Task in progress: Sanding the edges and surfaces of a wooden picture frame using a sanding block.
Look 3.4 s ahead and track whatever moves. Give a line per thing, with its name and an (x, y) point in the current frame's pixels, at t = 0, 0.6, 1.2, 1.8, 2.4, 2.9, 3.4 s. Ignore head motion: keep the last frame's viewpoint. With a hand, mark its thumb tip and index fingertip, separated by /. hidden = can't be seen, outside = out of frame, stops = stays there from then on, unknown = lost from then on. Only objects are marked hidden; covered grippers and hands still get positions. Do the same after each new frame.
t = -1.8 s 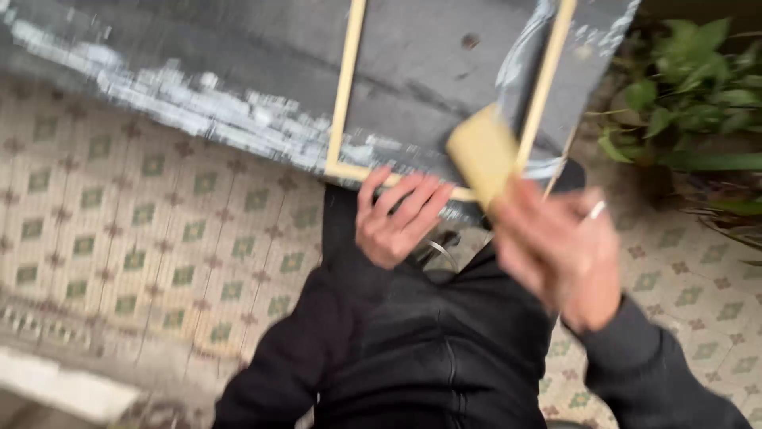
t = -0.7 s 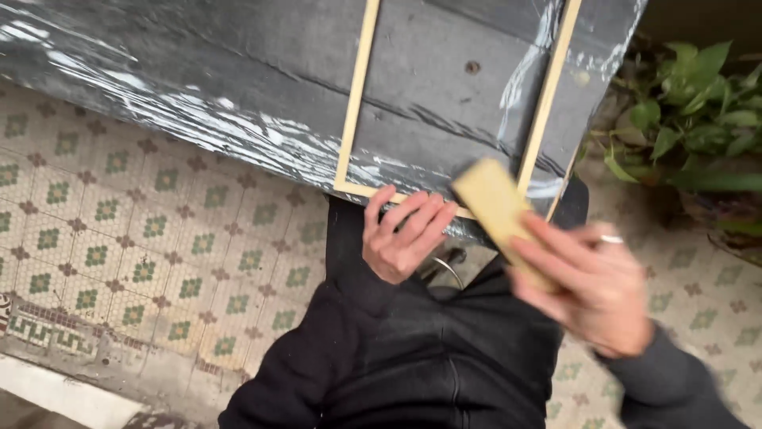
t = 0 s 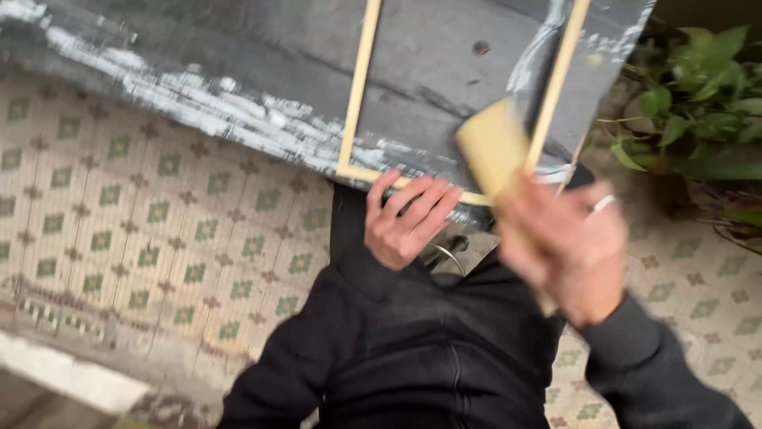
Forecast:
wooden picture frame: (460, 79) (457, 84) (462, 84) (459, 76) (449, 83) (445, 88) (451, 93)
wooden sanding block: (519, 203) (527, 238) (551, 236) (547, 197) (515, 220) (529, 203) (542, 197)
right hand: (521, 227)/(534, 192) (519, 264)/(517, 227) (534, 255)/(532, 219) (538, 231)/(546, 194) (524, 247)/(523, 205) (533, 229)/(543, 194) (542, 234)/(548, 197)

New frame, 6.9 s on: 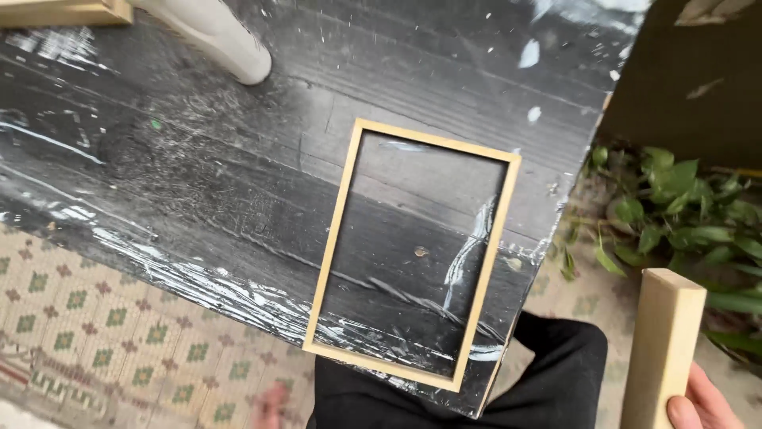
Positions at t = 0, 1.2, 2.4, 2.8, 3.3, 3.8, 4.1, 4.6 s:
wooden picture frame: (413, 254) (422, 178) (412, 178) (418, 178) (418, 174) stops
wooden sanding block: (661, 363) (558, 338) (527, 356) (535, 319) (541, 317) (547, 320) (518, 327) (511, 315)
right hand: (700, 390)/(694, 348) (550, 367)/(557, 335) (530, 375)/(528, 343) (541, 365)/(538, 333) (537, 363)/(537, 332) (535, 363)/(534, 334) (528, 361)/(529, 332) (519, 348)/(522, 319)

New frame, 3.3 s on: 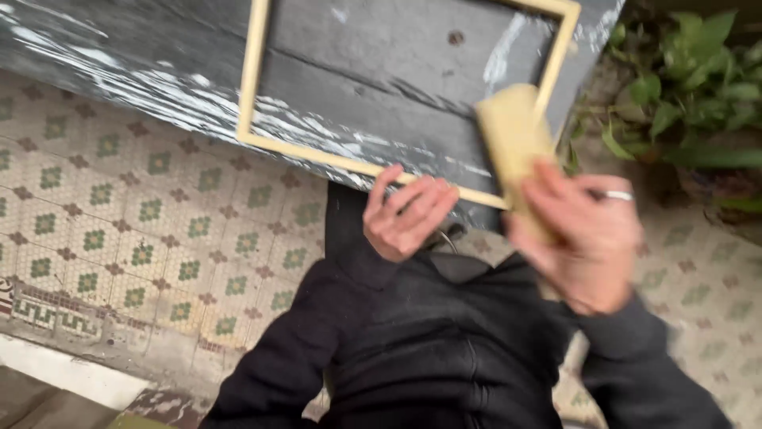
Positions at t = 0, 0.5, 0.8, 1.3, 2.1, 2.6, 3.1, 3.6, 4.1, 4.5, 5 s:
wooden picture frame: (402, 77) (401, 81) (394, 80) (396, 78) (402, 80) (401, 78) (404, 84) (403, 81) (401, 82) (392, 82) (381, 84)
wooden sanding block: (533, 188) (540, 189) (510, 199) (503, 186) (506, 187) (528, 176) (545, 191) (546, 197) (540, 212) (507, 212) (510, 199)
right hand: (527, 238)/(529, 200) (524, 238)/(527, 202) (518, 236)/(522, 199) (510, 223)/(516, 184) (513, 225)/(519, 184) (519, 232)/(525, 194) (518, 235)/(523, 204) (517, 236)/(519, 202) (515, 238)/(517, 205) (514, 240)/(521, 198) (531, 244)/(527, 202)

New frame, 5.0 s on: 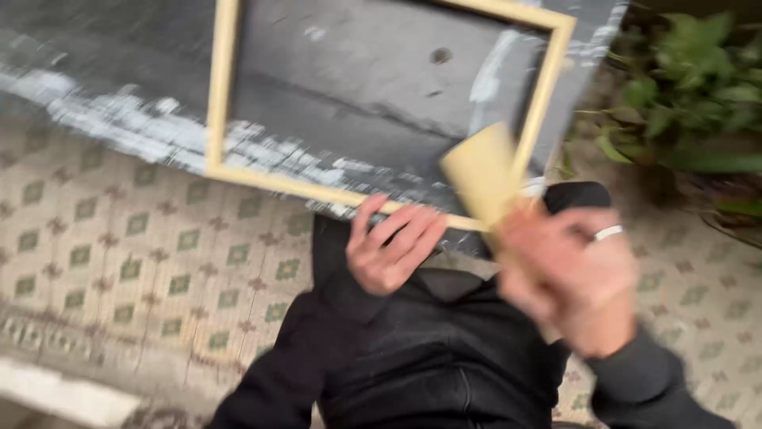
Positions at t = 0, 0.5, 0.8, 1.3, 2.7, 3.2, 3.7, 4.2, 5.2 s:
wooden picture frame: (382, 98) (392, 97) (389, 103) (392, 94) (390, 96) (389, 96) (384, 100) (378, 98) (380, 82)
wooden sanding block: (514, 229) (525, 220) (504, 229) (534, 217) (521, 205) (538, 225) (521, 252) (659, 295) (630, 271)
left hand: (432, 231)/(447, 221) (430, 229)/(445, 217) (430, 226)/(444, 217) (429, 225)/(445, 211) (429, 228)/(443, 210) (430, 220)/(442, 209) (427, 226)/(437, 215) (449, 260)/(431, 216) (459, 214)/(473, 167)
right hand: (536, 275)/(533, 235) (521, 262)/(520, 223) (513, 263)/(514, 225) (525, 261)/(524, 223) (515, 246)/(521, 208) (507, 260)/(513, 223) (506, 278)/(502, 243) (650, 322)/(673, 260) (660, 299)/(635, 246)

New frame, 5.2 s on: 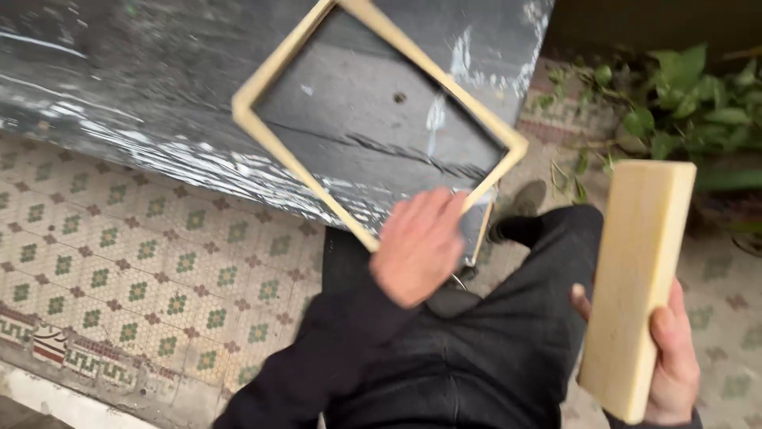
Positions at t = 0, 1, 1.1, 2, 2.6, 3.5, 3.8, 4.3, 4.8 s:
wooden picture frame: (376, 125) (460, 118) (461, 119) (428, 129) (434, 136) (433, 125) (431, 126) (434, 126) (441, 124)
wooden sanding block: (637, 288) (633, 293) (639, 295) (502, 257) (540, 258) (510, 248) (517, 261) (503, 248) (517, 229)
left hand: (454, 235)/(462, 192) (382, 249)/(369, 237) (378, 246)/(363, 237) (444, 260)/(455, 239) stops
right hand: (666, 316)/(644, 262) (661, 314)/(641, 271) (668, 315)/(645, 275) (510, 285)/(494, 246) (531, 286)/(515, 250) (520, 280)/(504, 244) (523, 290)/(509, 251) (517, 284)/(500, 245) (519, 268)/(514, 232)

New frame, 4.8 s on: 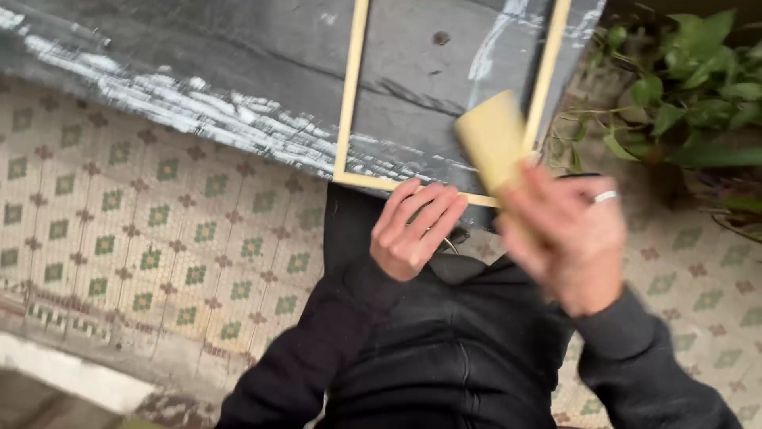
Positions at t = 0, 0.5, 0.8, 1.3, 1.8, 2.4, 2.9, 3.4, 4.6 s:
wooden sanding block: (519, 195) (539, 197) (528, 198) (553, 204) (553, 216) (523, 193) (545, 197) (551, 209) (506, 211)
right hand: (517, 235)/(519, 198) (528, 235)/(527, 198) (523, 238)/(520, 200) (544, 250)/(536, 210) (534, 243)/(534, 211) (520, 233)/(518, 196) (526, 234)/(525, 198) (529, 237)/(530, 205) (512, 246)/(503, 205)

